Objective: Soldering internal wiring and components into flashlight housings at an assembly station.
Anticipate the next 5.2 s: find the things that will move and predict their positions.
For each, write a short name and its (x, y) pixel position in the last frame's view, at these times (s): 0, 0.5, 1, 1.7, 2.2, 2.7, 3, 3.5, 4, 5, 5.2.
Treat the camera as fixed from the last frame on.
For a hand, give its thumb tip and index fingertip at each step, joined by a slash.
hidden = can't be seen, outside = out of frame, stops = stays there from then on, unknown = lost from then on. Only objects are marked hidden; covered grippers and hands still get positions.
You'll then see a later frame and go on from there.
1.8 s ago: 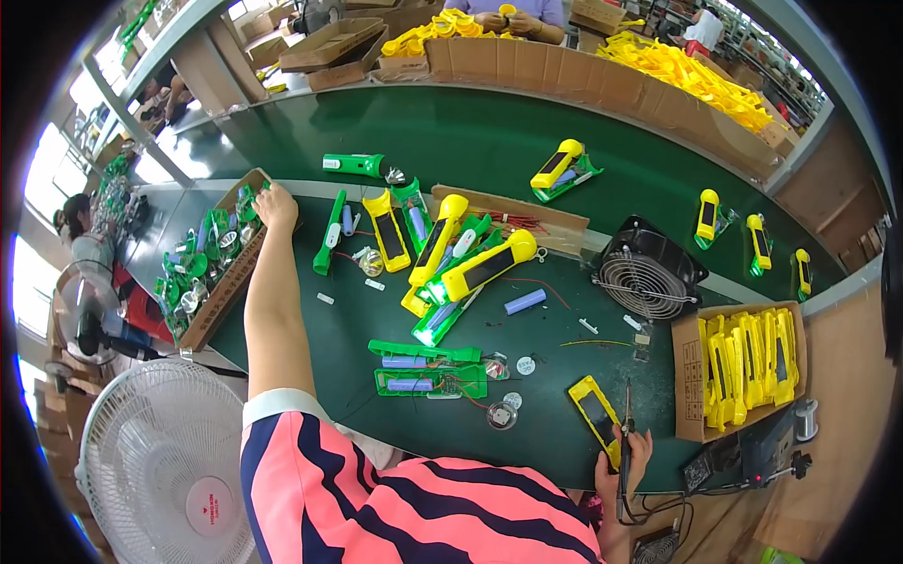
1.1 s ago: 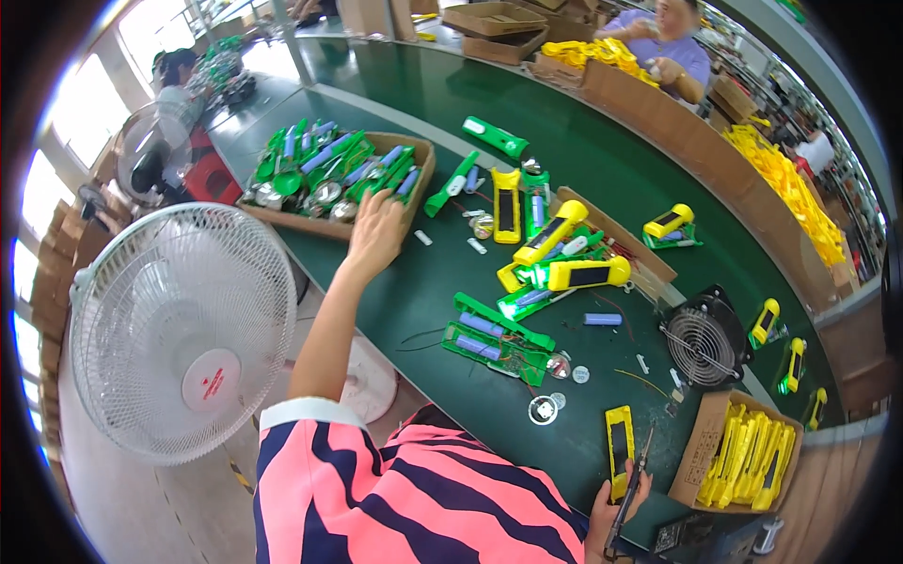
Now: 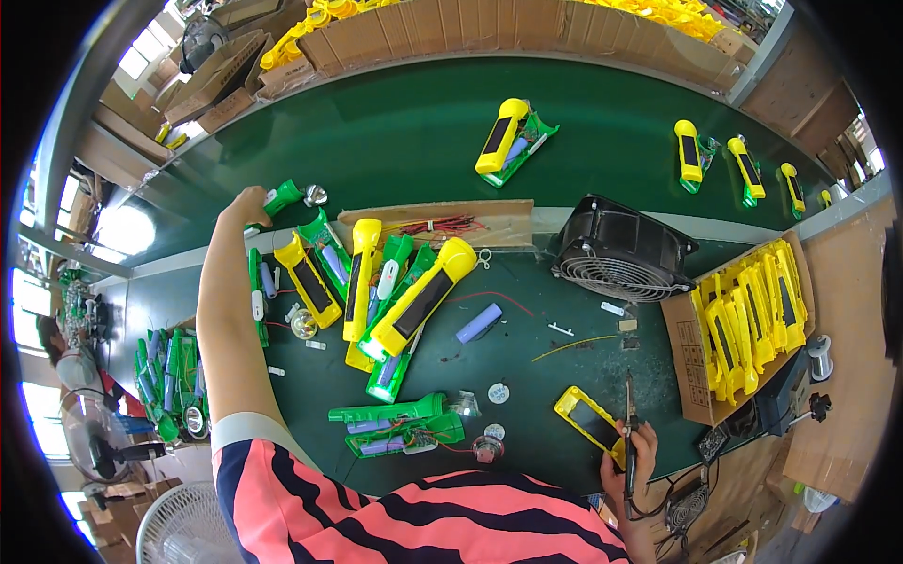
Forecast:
soldering iron: (629, 440) (630, 432) (637, 442) (628, 443) (622, 441) (596, 473) (598, 449) (593, 449) (621, 471) (615, 461) (610, 454)
yellow flashlight cover with solar panel: (594, 424) (591, 413) (596, 412) (593, 404) (587, 400) (549, 447) (543, 443) (541, 443) (548, 450) (550, 445) (544, 439)
green flashlight housing: (405, 439) (405, 439) (412, 438) (511, 500) (532, 521) stops
green flashlight housing: (388, 412) (388, 412) (388, 412) (423, 405) stops
green flashlight housing with white switch: (274, 202) (306, 332) (317, 377) stops
left hand: (264, 229)/(262, 200) (313, 349)/(283, 312) (391, 454)/(382, 432) (459, 450)/(457, 434) (542, 488)/(545, 482) (498, 434)/(506, 432) (507, 437)/(510, 434) (501, 436)/(508, 434) (495, 434)/(501, 431) (521, 482)/(524, 476) (535, 473)/(539, 472)
right hand: (611, 452)/(629, 432) (608, 444)/(628, 422) (617, 448)/(638, 436) (618, 445)/(631, 434) (611, 445)/(622, 433) (583, 479)/(595, 467) (591, 448)/(591, 440) (586, 448)/(586, 440) (610, 475)/(616, 465) (586, 478)/(601, 455) (584, 469)/(598, 444)

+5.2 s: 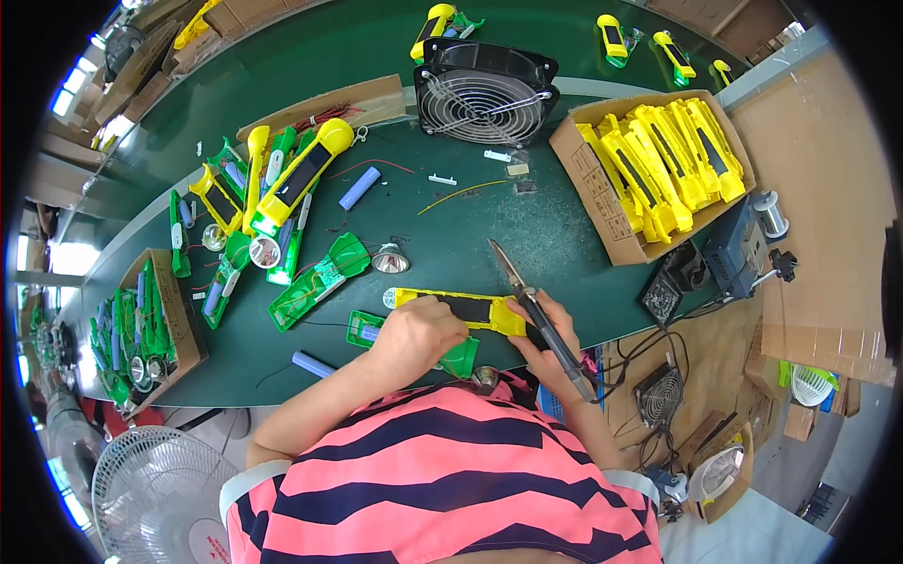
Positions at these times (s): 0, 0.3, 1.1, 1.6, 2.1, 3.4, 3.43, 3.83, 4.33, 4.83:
soldering iron: (536, 313) (525, 309) (544, 303) (548, 329) (488, 331) (550, 348) (550, 348) (546, 344) (566, 341) (555, 346)
yellow flashlight cover with solar panel: (460, 309) (435, 304) (435, 304) (435, 304) (437, 300) (444, 276) stops
green flashlight housing: (395, 338) (395, 338) (395, 338) (395, 338) (418, 339) (444, 319) stops
left hand: (453, 343)/(456, 340) (443, 313)/(445, 312) (442, 310)/(446, 310) (441, 310)/(445, 308) (436, 312)/(437, 310) (440, 329)/(436, 327) (440, 329)/(436, 327) (441, 327)/(437, 326) (441, 325)/(438, 324) (367, 332)/(351, 343)
right hand: (512, 338)/(516, 300) (500, 335)/(501, 304) (522, 309)/(525, 296) (524, 346)/(538, 315) (461, 374)/(477, 321) (541, 345)/(550, 333) (539, 345)/(549, 332) (532, 343)/(541, 329) (553, 344)/(563, 326) (542, 351)/(553, 332)

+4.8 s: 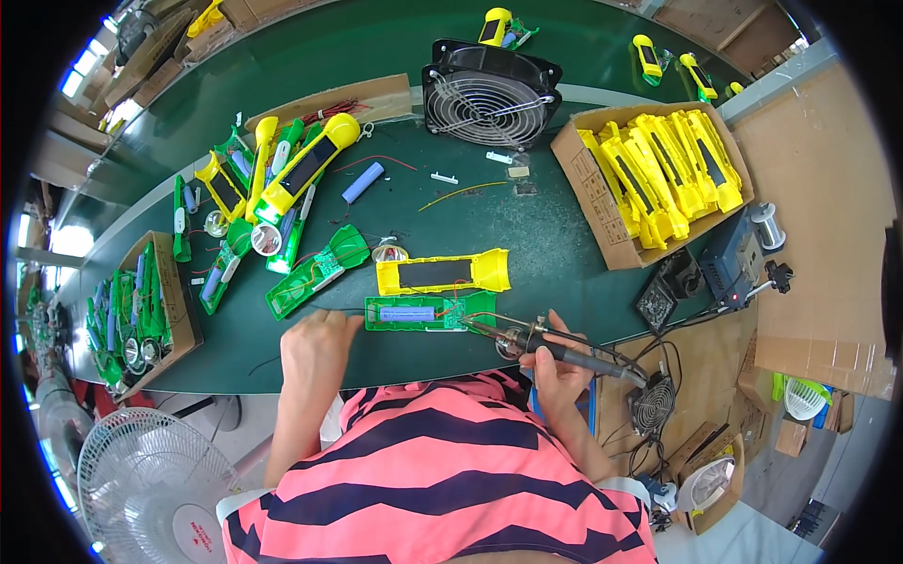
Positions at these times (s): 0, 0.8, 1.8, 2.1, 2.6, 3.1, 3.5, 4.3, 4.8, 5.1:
soldering iron: (547, 347) (546, 344) (540, 340) (556, 341) (557, 343) (557, 341) (553, 338) (547, 330) (555, 323) (589, 325)
left hand: (361, 326)/(345, 335) (440, 328)/(440, 322) (434, 328)/(433, 321) (435, 328)/(433, 321) (434, 326)/(433, 319) (424, 347)/(433, 317) (435, 343)/(442, 330) stops
right hand: (534, 352)/(545, 333) (533, 348)/(544, 330) (520, 342)/(531, 326) (539, 343)/(548, 328) (542, 344)/(554, 329) (542, 342)/(552, 327) (540, 339)/(547, 325) (529, 331)/(535, 317) (545, 323)/(550, 309) (570, 326)/(575, 313)

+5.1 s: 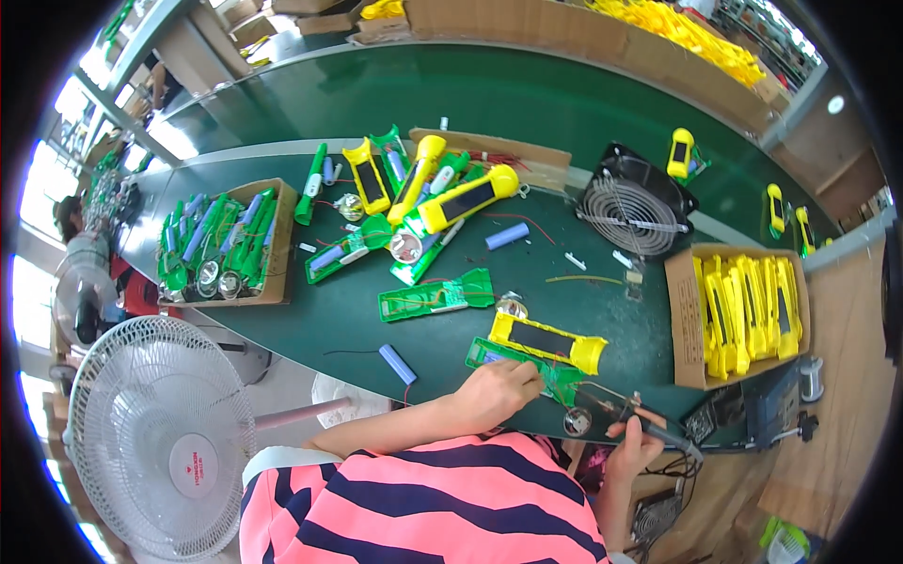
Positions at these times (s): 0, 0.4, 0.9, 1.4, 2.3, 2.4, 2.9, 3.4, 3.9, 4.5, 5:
soldering iron: (643, 424) (656, 419) (653, 420) (658, 426) (649, 423) (649, 423) (652, 422) (656, 423) (660, 424) (660, 428) (681, 422)
yellow flashlight cover with solar panel: (546, 341) (546, 341) (546, 341) (546, 341) (546, 341) (546, 341) (546, 341) (546, 341) (546, 341) (534, 344) (571, 277)
green flashlight housing: (533, 372) (533, 372) (533, 372) (533, 372) (533, 372) (533, 372) (520, 373) (519, 373) (519, 371) (521, 373) (577, 311)
small white plastic piece: (306, 247) hidden hidden hidden hidden hidden (466, 362) (463, 362) (461, 365) hidden hidden
left hand: (521, 389)/(527, 383) (304, 241)/(302, 237) (313, 239)/(310, 230) (317, 236)/(319, 218) (476, 342)/(477, 337) (477, 349)/(477, 343) (469, 350)/(469, 344) (468, 347)/(464, 344) (464, 357)/(470, 329) (466, 343)/(479, 326) (495, 300)/(494, 269)
right hand: (628, 420)/(636, 410) (644, 415)/(653, 406) (640, 416)/(647, 406) (649, 420)/(654, 410) (639, 420)/(649, 409) (639, 421)/(648, 410) (649, 420)/(654, 410) (652, 418)/(659, 409) (655, 420)/(663, 410) (657, 424)/(664, 415) (674, 421)/(686, 413)

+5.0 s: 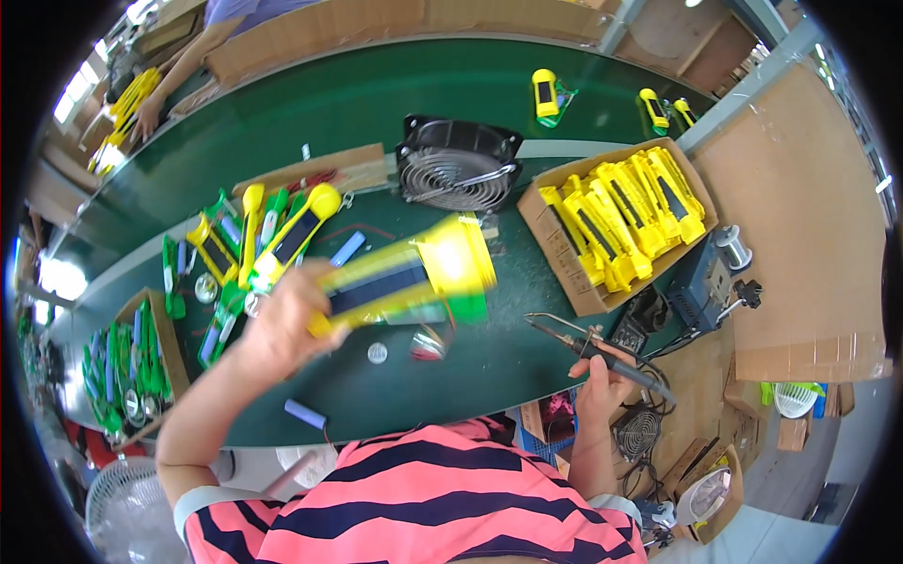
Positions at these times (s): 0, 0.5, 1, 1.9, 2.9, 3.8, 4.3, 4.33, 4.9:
soldering iron: (601, 355) (664, 284) (671, 244) (531, 376) (501, 359) (495, 341) (528, 365) (526, 366) (521, 356)
yellow flashlight cover with solar panel: (395, 279) (345, 98) (361, 102) stops
green flashlight housing: (423, 306) (361, 105) (370, 114) stops
green flashlight housing: (310, 335) (310, 335) (312, 328) (398, 369) stops
yellow flashlight cover with solar panel: hidden hidden hidden (482, 338) (435, 343) (433, 342) (441, 344) stops
left hand: (345, 329)/(323, 304) (355, 136)/(322, 117) (302, 375)/(283, 336) (437, 388)/(429, 347) (397, 337)/(400, 334) (398, 336)/(403, 335) (395, 336)/(402, 336) (395, 336)/(401, 336) (402, 337)/(401, 335)
right hand: (592, 358)/(602, 344) (639, 283)/(665, 252) (669, 246)/(675, 226) (516, 382)/(531, 370) (497, 361)/(500, 351) (482, 342)/(483, 335) (511, 368)/(520, 349) (508, 369)/(518, 349) (498, 378)/(500, 346)

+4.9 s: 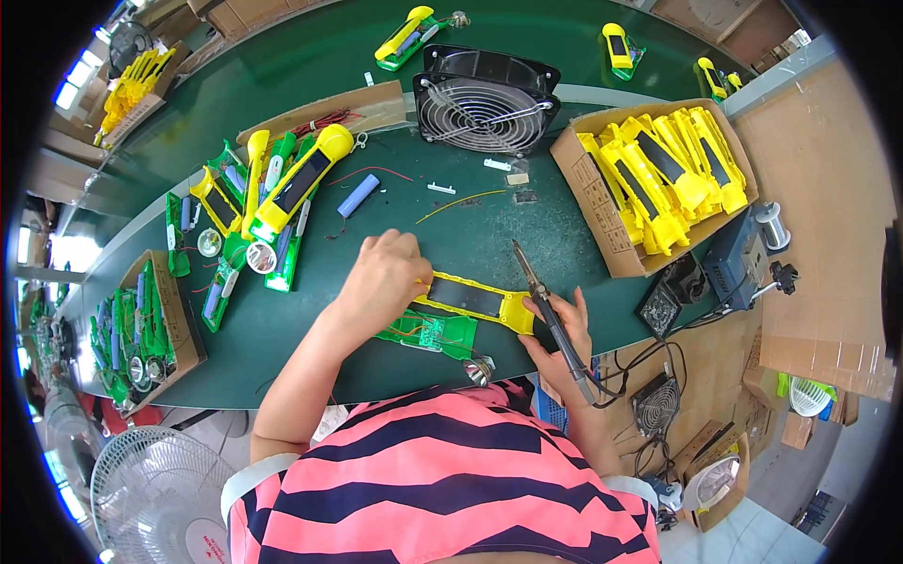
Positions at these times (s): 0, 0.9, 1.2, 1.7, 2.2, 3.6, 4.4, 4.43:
soldering iron: (549, 314) (548, 315) (520, 306) (556, 301) (543, 303) (520, 294) stops
green flashlight housing: (420, 330) (420, 330) (420, 330) (420, 330) (420, 330) (422, 307) (433, 311) (434, 309)
purple battery with wires: (308, 368) (308, 368) (308, 368) (308, 368) (308, 368) (316, 369) (429, 306) (430, 306)
yellow flashlight cover with solar panel: (468, 299) (476, 295) (451, 289) (440, 276) stops
left hand: (421, 287)/(419, 284) (442, 331)/(455, 311) (450, 335)/(465, 316) (438, 300)/(442, 297) (437, 300)/(442, 297) (301, 362)/(316, 346) (417, 318)/(423, 300) (417, 318)/(422, 299)
right hand: (523, 336)/(528, 302) (520, 334)/(531, 298) (500, 324)/(510, 288) (543, 307)/(547, 289) (522, 309)/(527, 295) (498, 331)/(503, 273) (497, 324)/(508, 268) (497, 324)/(510, 268)

